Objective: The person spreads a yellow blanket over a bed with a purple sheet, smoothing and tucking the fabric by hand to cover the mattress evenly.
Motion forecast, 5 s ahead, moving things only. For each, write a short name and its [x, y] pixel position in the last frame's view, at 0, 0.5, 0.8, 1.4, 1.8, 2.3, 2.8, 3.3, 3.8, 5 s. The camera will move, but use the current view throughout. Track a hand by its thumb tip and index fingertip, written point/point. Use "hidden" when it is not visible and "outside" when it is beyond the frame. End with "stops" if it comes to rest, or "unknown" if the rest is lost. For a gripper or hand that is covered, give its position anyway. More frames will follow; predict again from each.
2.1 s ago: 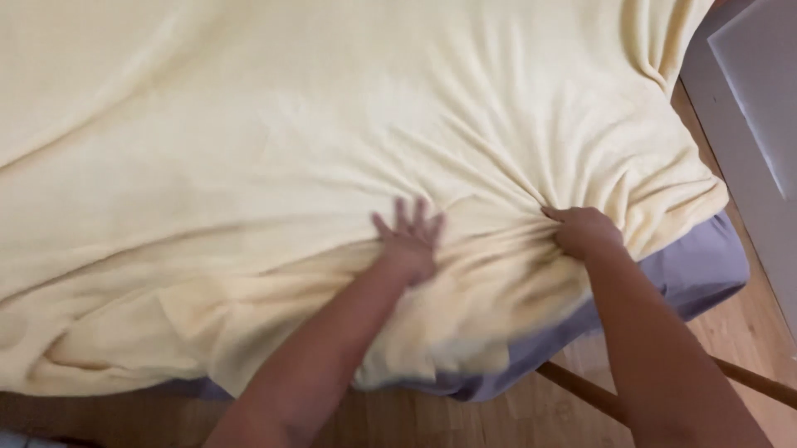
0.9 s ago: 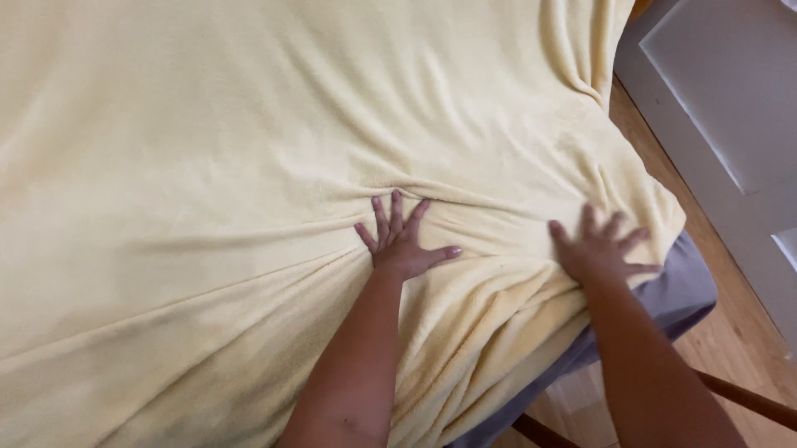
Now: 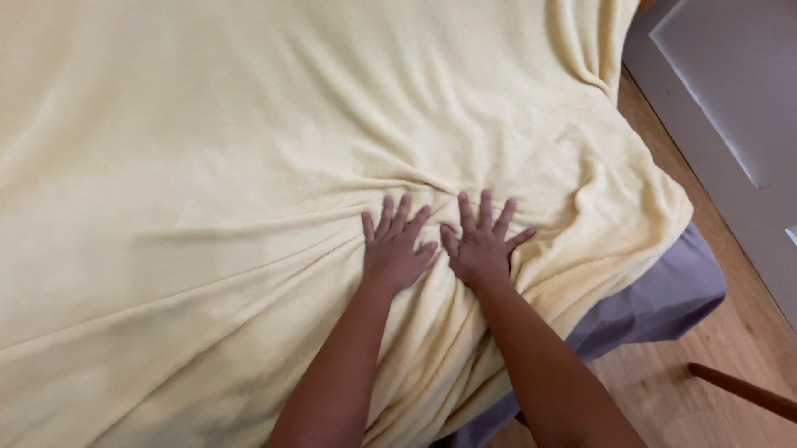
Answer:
yellow fleece blanket: [324, 205] [308, 215] [292, 225] [263, 230] [263, 237] [266, 251] [250, 266] [263, 251] [248, 257] [251, 227]
left hand: [437, 247]/[427, 207] [308, 270]/[273, 230] [305, 263]/[268, 223] [278, 265]/[275, 226] [225, 318]/[212, 280] [221, 391]/[169, 334] [215, 366]/[174, 318] [178, 360]/[178, 330] [188, 384]/[175, 338] [192, 337]/[180, 307]
right hand: [443, 228]/[464, 195] [451, 228]/[477, 192] [457, 227]/[484, 192] [260, 275]/[274, 235] [250, 287]/[275, 239] [247, 294]/[273, 246] [155, 431]/[193, 345] [173, 402]/[206, 336] [182, 393]/[207, 334] [170, 389]/[193, 326]

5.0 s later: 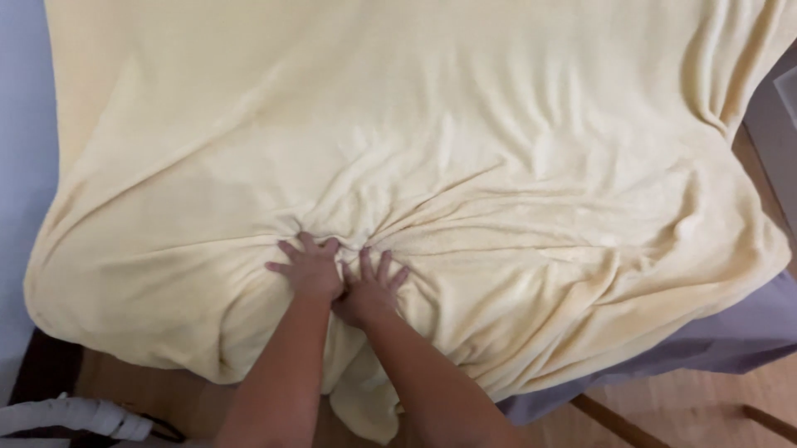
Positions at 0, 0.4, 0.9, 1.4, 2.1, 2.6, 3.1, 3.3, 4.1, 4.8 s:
yellow fleece blanket: [398, 193] [416, 190] [424, 180] [430, 158] [432, 153] [459, 156] [481, 162] [485, 163] [497, 166] [505, 191]
left hand: [340, 267]/[333, 244] [360, 283]/[346, 229] [425, 202]/[412, 182] [421, 170]/[411, 164] [413, 162]/[407, 160] [536, 215]/[525, 181] [615, 240]/[593, 204] [654, 281]/[648, 253] [691, 237]/[667, 191] [679, 234]/[650, 189]
right hand: [331, 297]/[346, 258] [451, 235]/[461, 198] [553, 204]/[556, 197] [519, 166]/[527, 159] [516, 170]/[524, 160] [527, 165]/[533, 149] [681, 196]/[699, 188] [734, 214]/[777, 216] [706, 172]/[693, 179] outside/[791, 242]

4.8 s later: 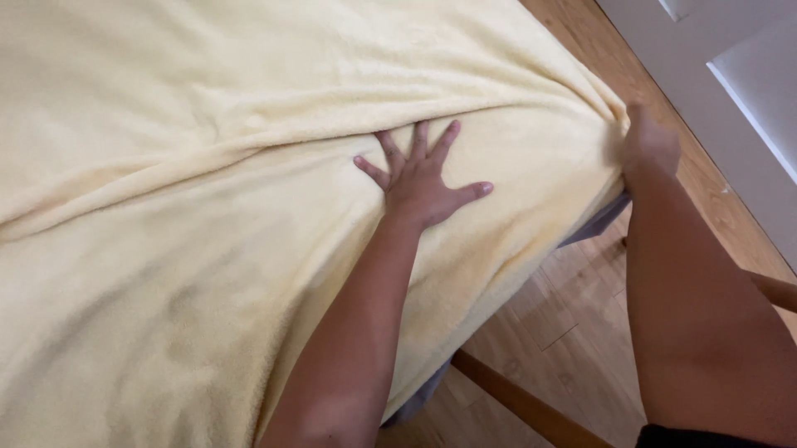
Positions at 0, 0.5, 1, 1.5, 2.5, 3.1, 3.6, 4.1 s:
yellow fleece blanket: [261, 187] [255, 176] [261, 174] [268, 182] [311, 169] [342, 157] [328, 167] [313, 177]
left hand: [495, 192]/[451, 123] [484, 197]/[489, 151] [513, 233]/[511, 174] [490, 229]/[487, 158] [505, 237]/[492, 150] [507, 236]/[496, 151] [505, 228]/[491, 149] [507, 227]/[486, 149]
right hand: [634, 102]/[624, 134] [621, 108]/[672, 99] [607, 191]/[609, 196] [685, 184]/[703, 185] [599, 114]/[638, 106] [586, 128]/[628, 110] [600, 158]/[621, 148] [581, 126]/[649, 99]

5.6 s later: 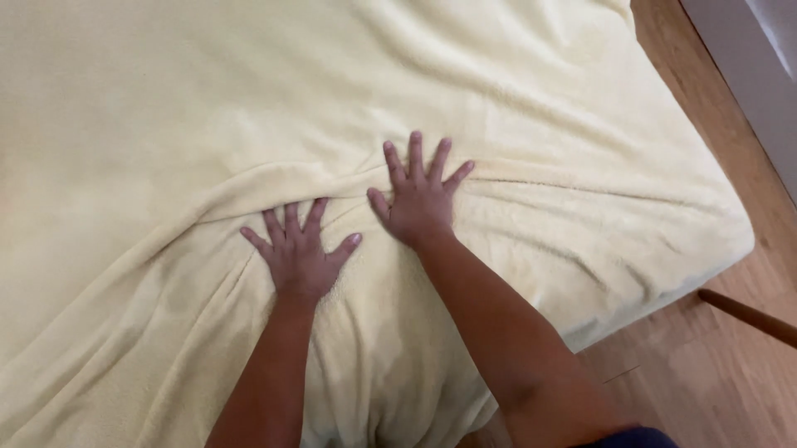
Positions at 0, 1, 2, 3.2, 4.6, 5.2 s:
yellow fleece blanket: [324, 199] [319, 210] [318, 218] [293, 298] [243, 338] [188, 393]
left hand: [361, 237]/[320, 194] [366, 243]/[316, 210] [364, 232]/[313, 206] [295, 343]/[231, 281] outside outside
right hand: [369, 191]/[389, 142] [368, 199]/[388, 146] [368, 193]/[382, 138] [344, 219]/[364, 165] outside/[238, 414] outside/[258, 432]

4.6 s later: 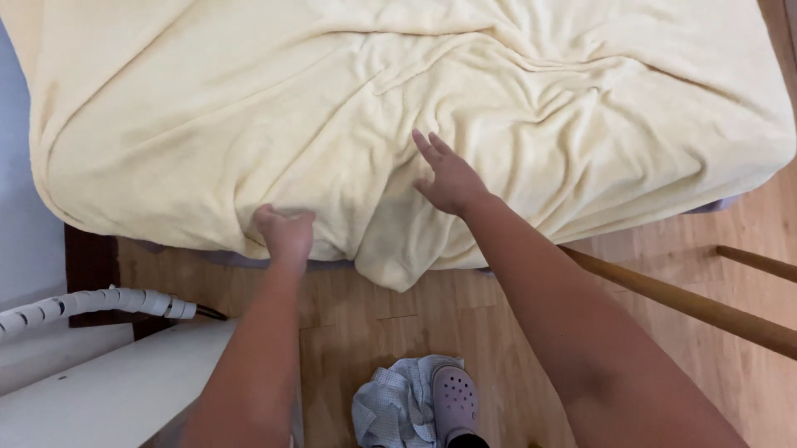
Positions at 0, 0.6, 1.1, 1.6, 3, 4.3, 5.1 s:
yellow fleece blanket: [398, 118] [378, 123] [397, 116] [392, 109] [365, 143] [354, 152] [395, 128]
left hand: [313, 215]/[273, 203] [269, 212]/[265, 204] [254, 239]/[251, 242] [270, 218]/[269, 217] [236, 168]/[234, 171] [243, 195]/[206, 147] [403, 172]/[385, 151]
right hand: [417, 186]/[415, 130] [423, 190]/[412, 163] [438, 223]/[433, 225] [440, 158]/[441, 159] [402, 162]/[403, 153] [401, 178]/[388, 143] [538, 150]/[574, 158]

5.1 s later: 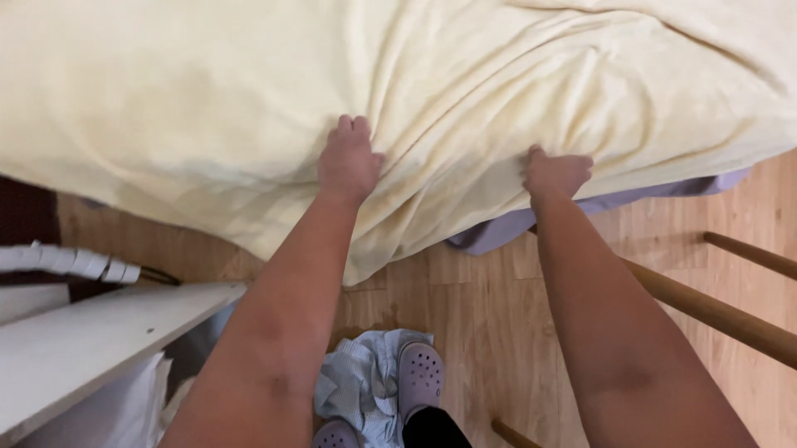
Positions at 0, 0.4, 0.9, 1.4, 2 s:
yellow fleece blanket: [380, 106] [402, 107] [409, 104] [428, 94] [431, 97]
left hand: [384, 157]/[365, 132] [374, 104]/[364, 108] [477, 151]/[486, 92] [519, 139]/[525, 108] [529, 130]/[537, 106]
right hand: [535, 147]/[573, 160] [652, 172]/[659, 177] [676, 136]/[686, 140] [663, 143]/[659, 153] [784, 148]/[759, 143]

